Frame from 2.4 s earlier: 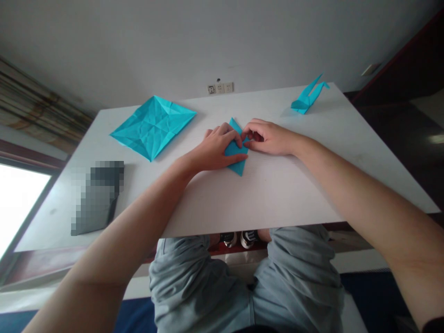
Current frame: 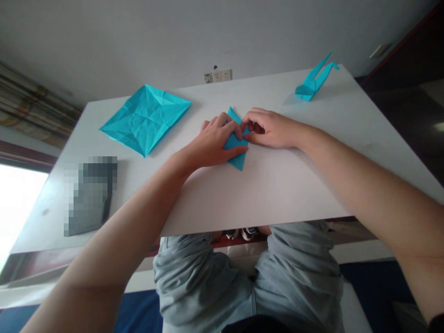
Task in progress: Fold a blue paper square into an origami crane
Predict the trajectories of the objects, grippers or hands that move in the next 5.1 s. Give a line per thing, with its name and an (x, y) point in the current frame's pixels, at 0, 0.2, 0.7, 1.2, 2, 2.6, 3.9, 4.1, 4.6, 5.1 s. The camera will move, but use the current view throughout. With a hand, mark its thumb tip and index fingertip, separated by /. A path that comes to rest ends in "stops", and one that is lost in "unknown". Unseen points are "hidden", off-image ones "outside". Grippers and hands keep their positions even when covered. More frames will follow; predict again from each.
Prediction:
left hand: (239, 149)/(239, 139) (239, 149)/(238, 139) (240, 149)/(238, 139) (240, 150)/(239, 139) (243, 163)/(240, 139) (244, 168)/(240, 141) (240, 153)/(239, 140) stops

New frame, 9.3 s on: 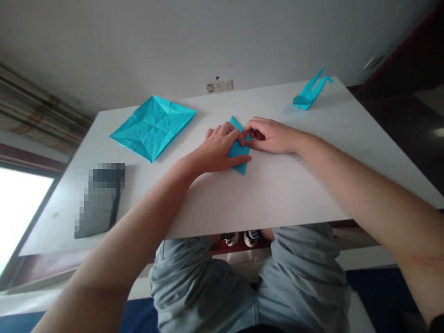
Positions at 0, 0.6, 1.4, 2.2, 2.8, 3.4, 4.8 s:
left hand: (242, 158)/(241, 147) (242, 158)/(241, 146) (242, 158)/(242, 146) (242, 159)/(243, 145) (242, 158)/(243, 145) (247, 170)/(243, 146) (246, 171)/(243, 148)

